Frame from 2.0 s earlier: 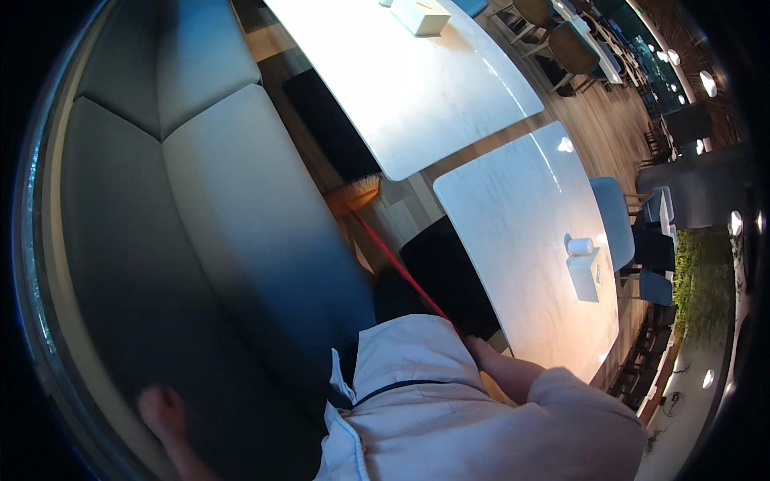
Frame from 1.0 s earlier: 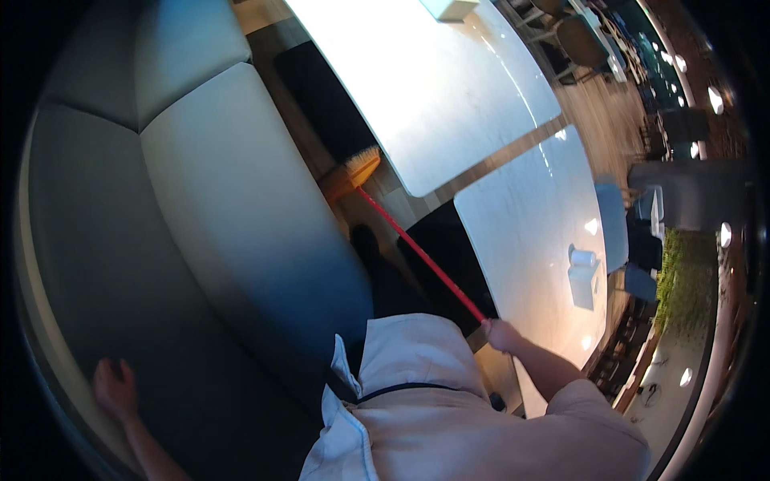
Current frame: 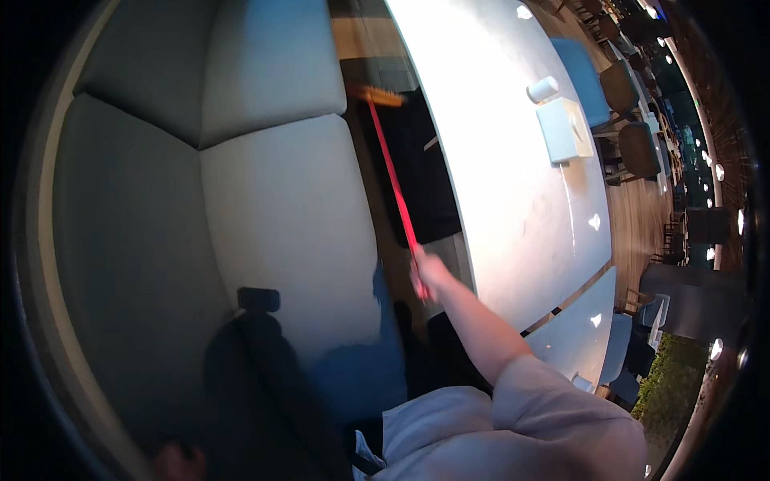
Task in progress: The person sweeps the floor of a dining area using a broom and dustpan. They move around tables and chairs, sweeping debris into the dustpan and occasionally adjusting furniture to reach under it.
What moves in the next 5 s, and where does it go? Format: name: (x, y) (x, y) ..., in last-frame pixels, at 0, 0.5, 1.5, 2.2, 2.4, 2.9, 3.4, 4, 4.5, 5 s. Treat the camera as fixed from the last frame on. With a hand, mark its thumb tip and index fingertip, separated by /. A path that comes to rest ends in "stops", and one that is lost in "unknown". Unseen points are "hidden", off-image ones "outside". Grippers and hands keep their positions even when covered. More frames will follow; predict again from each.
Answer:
orange broom with red handle: (392, 176) (414, 225) (361, 5) outside outside outside outside outside outside outside
left hand: (196, 444)/(181, 446) (189, 435)/(183, 444) (132, 70)/(126, 64) (224, 50)/(219, 52) outside outside outside outside outside outside
right hand: (418, 245)/(417, 269) (454, 310)/(461, 342) (363, 35)/(354, 46) outside outside outside outside outside outside outside

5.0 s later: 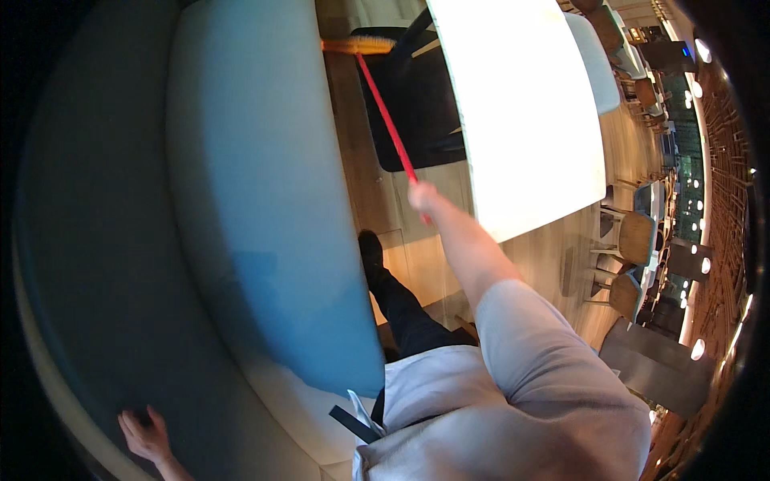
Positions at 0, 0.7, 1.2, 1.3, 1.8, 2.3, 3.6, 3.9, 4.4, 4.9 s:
orange broom with red handle: (385, 115) (487, 290) (482, 215) (478, 227) (517, 275) (544, 283) (640, 289) (627, 339) (606, 385) (582, 394)
left hand: (141, 407)/(126, 406) (325, 422)/(320, 415) (467, 434)/(458, 434) (487, 423)/(480, 422) (486, 389)/(476, 386) (496, 383)/(486, 381) (609, 203)/(605, 199) (628, 239)/(627, 236) (614, 301)/(612, 298) (604, 346)/(602, 344)
right hand: (409, 176)/(414, 197) (542, 358)/(542, 360) (497, 242)/(500, 246) (504, 264)/(507, 266) (584, 288)/(585, 282) (592, 279)/(590, 274) (637, 323)/(633, 324) (625, 356)/(622, 356) (605, 394)/(603, 395) (582, 403)/(580, 403)

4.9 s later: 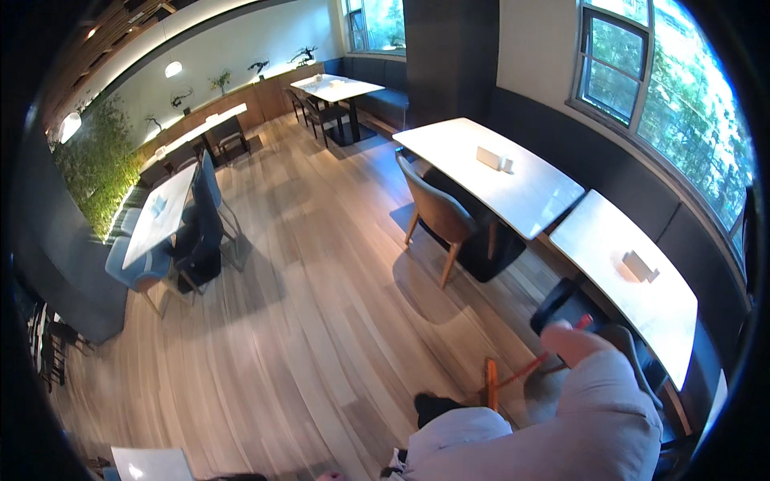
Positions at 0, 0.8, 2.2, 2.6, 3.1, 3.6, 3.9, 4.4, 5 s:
orange broom with red handle: (527, 368) (409, 203) (405, 116) (411, 120) (386, 112) (330, 120) (305, 124) (285, 148) (254, 212)
long-handled metal dustpan: hidden (408, 150) (408, 150) (408, 150) (408, 150) (408, 150) (403, 165) (377, 212) (372, 281)
left hand: (328, 462)/(324, 461) (304, 279)/(302, 285) (342, 133)/(341, 135) (375, 106)/(375, 108) (407, 109)/(412, 109) (405, 106)/(401, 104) (396, 108)/(394, 105) (376, 142)/(376, 137) (376, 188)/(375, 182)
right hand: (553, 351)/(551, 348) (427, 197)/(429, 199) (401, 118)/(401, 117) (406, 121)/(405, 121) (376, 109)/(374, 108) (331, 118)/(330, 116) (307, 123)/(306, 122) (282, 147)/(283, 145) (259, 212)/(261, 207)

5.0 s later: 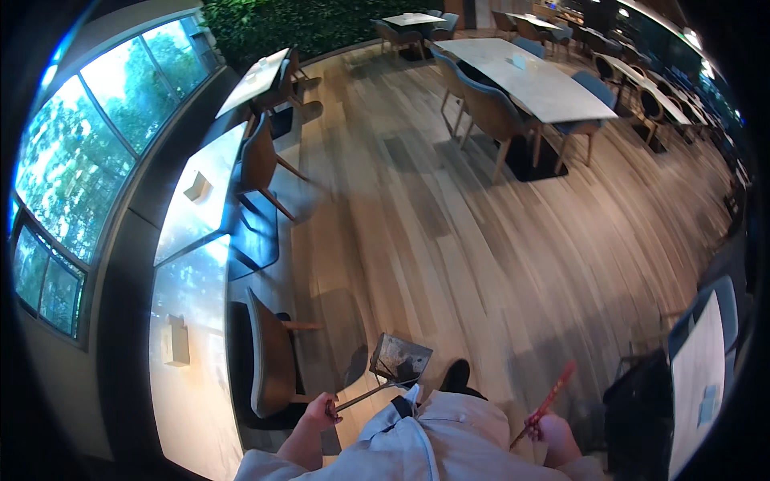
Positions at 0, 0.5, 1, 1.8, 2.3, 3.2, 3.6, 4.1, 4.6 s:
orange broom with red handle: (539, 411) (468, 216) (413, 153) (322, 110) (288, 108) (237, 127) (254, 116) (256, 105) (247, 108)
long-handled metal dustpan: (398, 362) (386, 323) (356, 266) (329, 176) (304, 163) (273, 172) (271, 173) (268, 180) (266, 187)
left hand: (332, 395)/(329, 405) (350, 296)/(349, 301) (313, 198)/(312, 200) (295, 120)/(295, 120) (278, 103)/(279, 102) (243, 115)/(245, 112) (232, 125)/(233, 122) (231, 133)/(234, 135) (230, 137)/(232, 142)
right hand: (532, 413)/(528, 421) (476, 228)/(473, 231) (449, 165)/(453, 171) (345, 103)/(348, 106) (306, 99)/(309, 102) (254, 117)/(256, 118) (269, 93)/(272, 94) (268, 86)/(272, 87) (251, 101)/(253, 100)

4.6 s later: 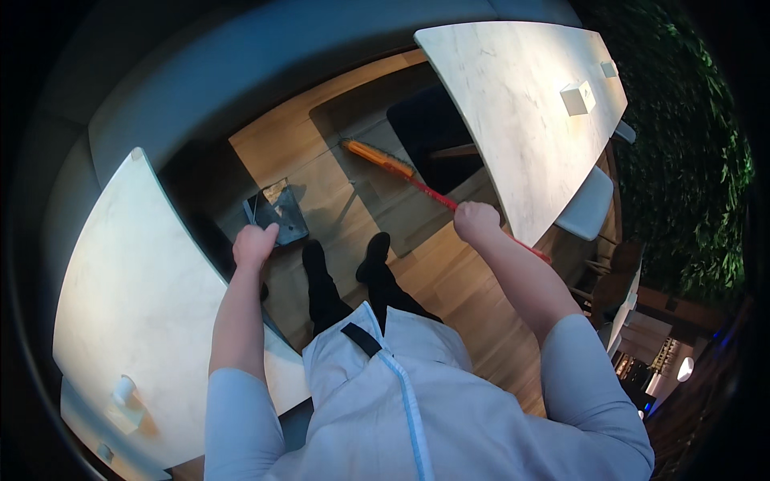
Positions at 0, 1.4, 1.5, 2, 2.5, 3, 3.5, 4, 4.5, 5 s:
orange broom with red handle: (433, 194) (392, 232) (414, 213) (403, 152) (402, 213) (419, 397) outside outside (201, 474) (175, 445)
long-handled metal dustpan: (276, 215) (258, 222) (261, 219) (328, 227) (389, 381) (424, 419) (405, 443) (357, 474) outside outside
left hand: (273, 228)/(262, 239) (255, 232)/(250, 247) (261, 238)/(257, 252) (339, 342)/(351, 355) (427, 396)/(432, 387) (446, 414)/(449, 407) (443, 448)/(442, 443) outside/(382, 480) outside outside
right hand: (459, 216)/(463, 218) (464, 266)/(468, 264) (484, 257)/(486, 253) (434, 189)/(439, 188) (438, 225)/(441, 222) (427, 393)/(431, 392) outside outside/(293, 479) (225, 477)/(232, 480) (176, 448)/(177, 441)

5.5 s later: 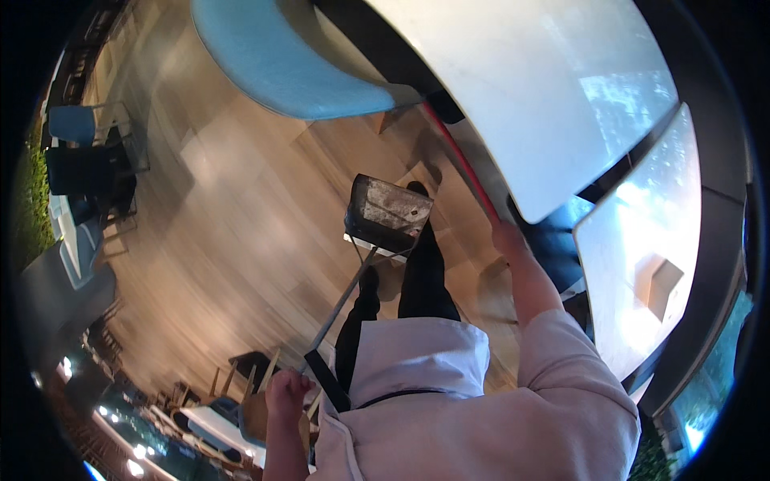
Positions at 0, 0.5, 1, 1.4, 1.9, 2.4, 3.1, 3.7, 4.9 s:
orange broom with red handle: (462, 162) (490, 301) (570, 270) (502, 305) (461, 365) (565, 320) (429, 384) (491, 410) (542, 363)
long-handled metal dustpan: (386, 218) (382, 278) (384, 278) (371, 276) (375, 289) (370, 294) (355, 302) (380, 326) (457, 349)
left hand: (289, 374)/(293, 389) (340, 332)/(335, 343) (357, 303)/(351, 315) (362, 290)/(352, 295) (364, 293)/(354, 298) (341, 316)/(335, 320) (326, 312)/(321, 311) (321, 334)/(316, 341) (419, 379)/(409, 379)
right hand: (491, 221)/(494, 222) (503, 373)/(502, 383) (584, 326)/(583, 325) (527, 339)/(532, 333) (494, 415)/(500, 407) (570, 353)/(572, 349) (457, 406)/(464, 400) (483, 438)/(483, 436) (545, 401)/(544, 401)

